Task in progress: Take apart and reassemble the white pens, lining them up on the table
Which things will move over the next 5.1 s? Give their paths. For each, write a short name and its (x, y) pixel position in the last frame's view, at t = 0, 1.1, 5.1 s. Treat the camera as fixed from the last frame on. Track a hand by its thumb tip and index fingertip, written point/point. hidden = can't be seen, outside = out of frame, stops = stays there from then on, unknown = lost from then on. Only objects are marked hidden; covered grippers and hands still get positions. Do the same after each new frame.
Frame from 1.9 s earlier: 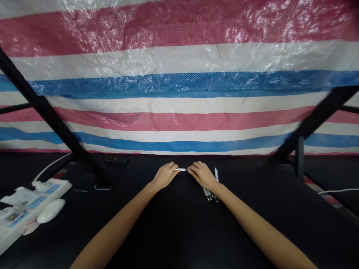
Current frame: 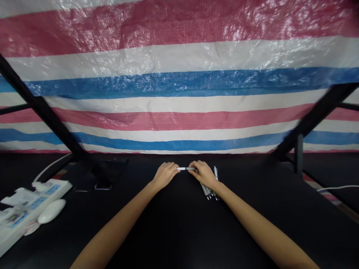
white pen with grey grip: (182, 169) (180, 166) (166, 171)
left hand: (180, 170)/(178, 170) (177, 163)/(175, 164) (169, 158)/(170, 153)
right hand: (188, 170)/(188, 167) (188, 169)/(188, 170) (204, 162)/(203, 162)

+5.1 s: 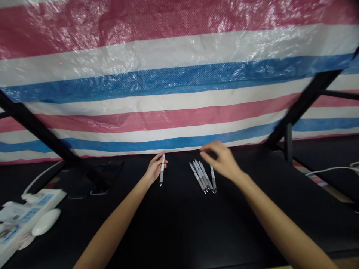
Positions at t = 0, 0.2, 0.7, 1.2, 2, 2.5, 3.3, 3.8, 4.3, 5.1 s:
white pen with grey grip: (162, 170) (162, 170) (163, 170) (164, 172) (169, 178) stops
white pen with grey grip: (197, 177) (197, 177) (197, 177) (197, 176) (196, 175) (196, 174) (194, 164) (188, 168) stops
left hand: (164, 157)/(165, 152) (165, 157)/(165, 152) (165, 156)/(165, 153) (166, 157)/(166, 154) (170, 164)/(172, 161) (169, 163)/(171, 162) (173, 165)/(174, 158) (175, 167)/(177, 164) (174, 165)/(175, 166) (174, 163)/(174, 165)
right hand: (198, 158)/(197, 158) (193, 171)/(194, 172) (195, 171)/(198, 174) (195, 170)/(199, 175) (192, 173)/(199, 175) (194, 169)/(198, 175) (197, 165)/(194, 164) (195, 168)/(190, 166) stops

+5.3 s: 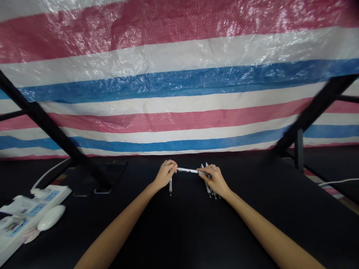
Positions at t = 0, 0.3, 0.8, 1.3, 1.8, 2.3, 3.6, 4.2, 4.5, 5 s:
white pen with grey grip: (192, 171) (192, 170) (192, 171) (191, 171) (191, 171) (190, 171) (183, 169) stops
left hand: (176, 165)/(176, 173) (180, 168)/(179, 168) (180, 170)/(180, 170) (181, 172)/(180, 169) (181, 173)/(180, 168) (180, 169)/(180, 170) (168, 160)/(172, 164) (168, 160)/(172, 164) (167, 160)/(171, 163) (170, 160)/(173, 166)

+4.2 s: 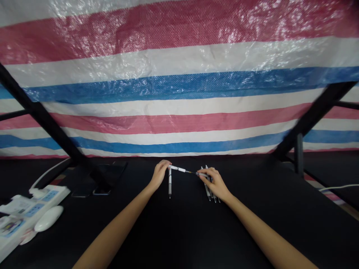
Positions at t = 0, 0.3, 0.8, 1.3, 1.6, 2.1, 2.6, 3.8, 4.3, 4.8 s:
white pen with grey grip: (184, 170) (183, 171) (185, 171) (192, 175) (192, 175) (190, 171) (190, 173) (189, 172) (189, 173) (167, 172)
left hand: (169, 162)/(172, 166) (167, 162)/(171, 165) (170, 162)/(173, 168) (179, 170)/(180, 172) (180, 174)/(181, 173) (178, 171)/(179, 168) (178, 171)/(179, 169) (177, 170)/(178, 168) (177, 170)/(178, 167) (163, 157)/(163, 154)

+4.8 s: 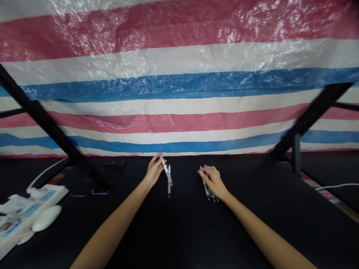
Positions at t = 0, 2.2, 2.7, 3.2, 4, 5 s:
white pen with grey grip: (167, 171) (162, 175) (162, 173) (163, 174) (168, 181) (166, 186)
left hand: (163, 157)/(163, 153) (163, 158)/(164, 157) (163, 159)/(163, 156) (163, 158)/(163, 158) (169, 162)/(170, 160) (174, 166)/(175, 162)

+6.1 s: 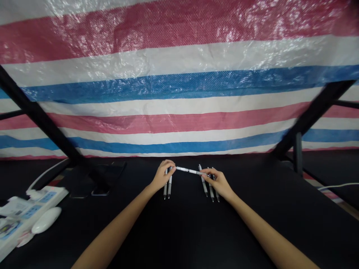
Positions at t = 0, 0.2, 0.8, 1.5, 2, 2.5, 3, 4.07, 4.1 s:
left hand: (176, 167)/(177, 169) (176, 168)/(177, 172) (181, 175)/(180, 174) (179, 171)/(178, 174) (180, 173)/(179, 173) (180, 174)/(180, 170) (179, 172)/(180, 173) (176, 169)/(176, 173) (176, 168)/(176, 173)

